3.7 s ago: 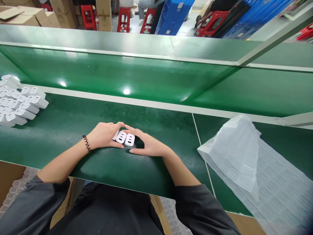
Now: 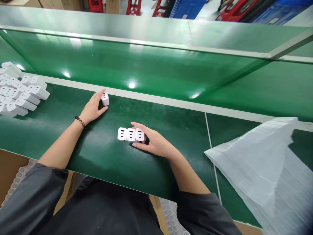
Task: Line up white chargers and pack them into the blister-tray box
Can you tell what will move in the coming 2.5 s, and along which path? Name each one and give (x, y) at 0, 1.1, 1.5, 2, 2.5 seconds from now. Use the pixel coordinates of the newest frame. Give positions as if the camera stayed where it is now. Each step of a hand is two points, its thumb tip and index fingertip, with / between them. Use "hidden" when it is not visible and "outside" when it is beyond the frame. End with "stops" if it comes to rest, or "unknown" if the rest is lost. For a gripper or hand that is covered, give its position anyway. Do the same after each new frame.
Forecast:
bunch of three white chargers: (131, 134) (129, 137) (125, 128) (130, 132) (127, 134)
left hand: (107, 107)/(105, 88) (134, 144)/(135, 130) (125, 115)/(130, 121) (132, 138)/(133, 120) (125, 138)/(127, 129)
right hand: (134, 144)/(130, 124) (135, 144)/(133, 117) (129, 141)/(135, 126) (134, 138)/(134, 129) (133, 136)/(133, 123)

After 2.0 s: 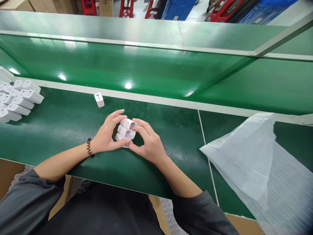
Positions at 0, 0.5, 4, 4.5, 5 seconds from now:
left hand: (128, 139)/(128, 120) (121, 139)/(123, 130) (43, 201)/(41, 204) unknown

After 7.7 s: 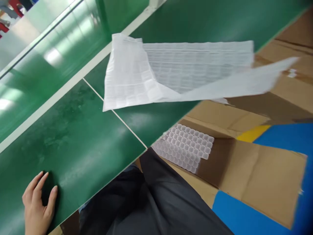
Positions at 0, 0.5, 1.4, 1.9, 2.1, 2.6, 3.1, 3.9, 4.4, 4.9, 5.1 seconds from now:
white charger: hidden hidden outside outside (2, 193) (10, 191) (18, 185) (23, 184) (18, 187) (16, 190) (15, 190)
white charger: hidden hidden (5, 180) (9, 187) (26, 180) (21, 181) (30, 176) (34, 174) (28, 177) (28, 180) (27, 180)
white charger: hidden hidden (22, 164) (28, 170) (42, 166) (39, 168) (44, 165) (48, 161) (44, 163) (45, 166) (44, 166)
white charger: hidden hidden (7, 167) (39, 158) (42, 151) (39, 155) (42, 164) (41, 155) (44, 173) (40, 163) (43, 164)
left hand: (55, 186)/(46, 171) (56, 188)/(48, 172) (15, 198)/outside (16, 184)/(4, 172) (32, 177)/(24, 167) (29, 188)/(16, 167) (26, 191)/(24, 167) (31, 186)/(30, 167) (32, 186)/(25, 165) (32, 180)/(30, 167) (32, 180)/(30, 167)

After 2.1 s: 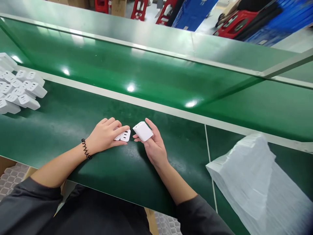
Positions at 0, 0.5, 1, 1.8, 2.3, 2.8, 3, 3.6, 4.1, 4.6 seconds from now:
white charger: (119, 136) (108, 133) (108, 131) (109, 133) (110, 134) (111, 136) (111, 136) (112, 138) (111, 133) (110, 134)
white charger: (143, 131) (144, 134) (135, 139) (140, 132) (140, 152) (138, 139) (138, 141) (138, 143) (137, 143) (135, 146)
left hand: (129, 143)/(127, 129) (120, 147)/(127, 123) (111, 142)/(119, 123) (115, 142)/(122, 127) (120, 146)/(127, 127) (128, 145)/(131, 133) (128, 146)/(131, 133) (124, 150)/(133, 129) (110, 145)/(120, 127) (111, 143)/(118, 132)
right hand: (142, 134)/(142, 120) (138, 140)/(142, 127) (135, 145)/(135, 133) (133, 141)/(139, 125) (139, 160)/(135, 146) (134, 150)/(134, 132) (136, 150)/(134, 137) (131, 150)/(134, 131) (129, 151)/(128, 142) (123, 154)/(121, 144)

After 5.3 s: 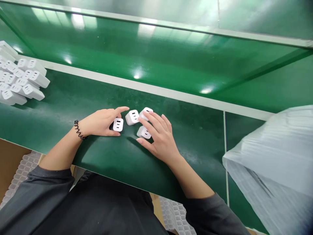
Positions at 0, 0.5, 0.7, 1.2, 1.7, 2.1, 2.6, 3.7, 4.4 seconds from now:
white charger: (118, 124) (119, 123) (117, 124) (117, 124) (117, 124) (118, 125) (121, 135) stops
white charger: (132, 117) (135, 112) (135, 112) (137, 111) (139, 104) stops
white charger: (146, 114) (151, 110) (151, 110) (155, 111) stops
white charger: (144, 133) (146, 131) (146, 131) (145, 132) (142, 130) (146, 128) (151, 135) (143, 136) (141, 134)
left hand: (119, 134)/(128, 111) (126, 128)/(127, 111) (126, 113)/(126, 105) (136, 118)/(142, 107) (136, 109)/(141, 90) (129, 139)/(132, 119) (133, 139)/(137, 132) (134, 136)/(134, 138) (132, 144)/(139, 126)
right hand: (136, 137)/(138, 119) (161, 120)/(154, 108) (158, 120)/(151, 108) (140, 136)/(142, 124) (139, 135)/(139, 121) (140, 134)/(146, 121) (147, 133)/(153, 124) (142, 135)/(143, 128) (137, 136)/(140, 126)

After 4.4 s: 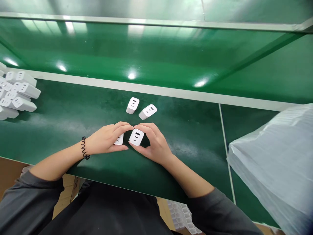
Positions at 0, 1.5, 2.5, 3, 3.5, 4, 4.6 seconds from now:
left hand: (128, 148)/(133, 129) (130, 150)/(127, 134) (130, 150)/(129, 132) (130, 149)/(128, 132) (130, 151)/(132, 131) (130, 147)/(131, 133) (129, 146)/(130, 133)
right hand: (132, 139)/(134, 129) (128, 145)/(132, 135) (128, 145)/(131, 134) (128, 146)/(131, 134) (132, 147)/(129, 139) (133, 146)/(129, 146) (134, 147)/(126, 148)

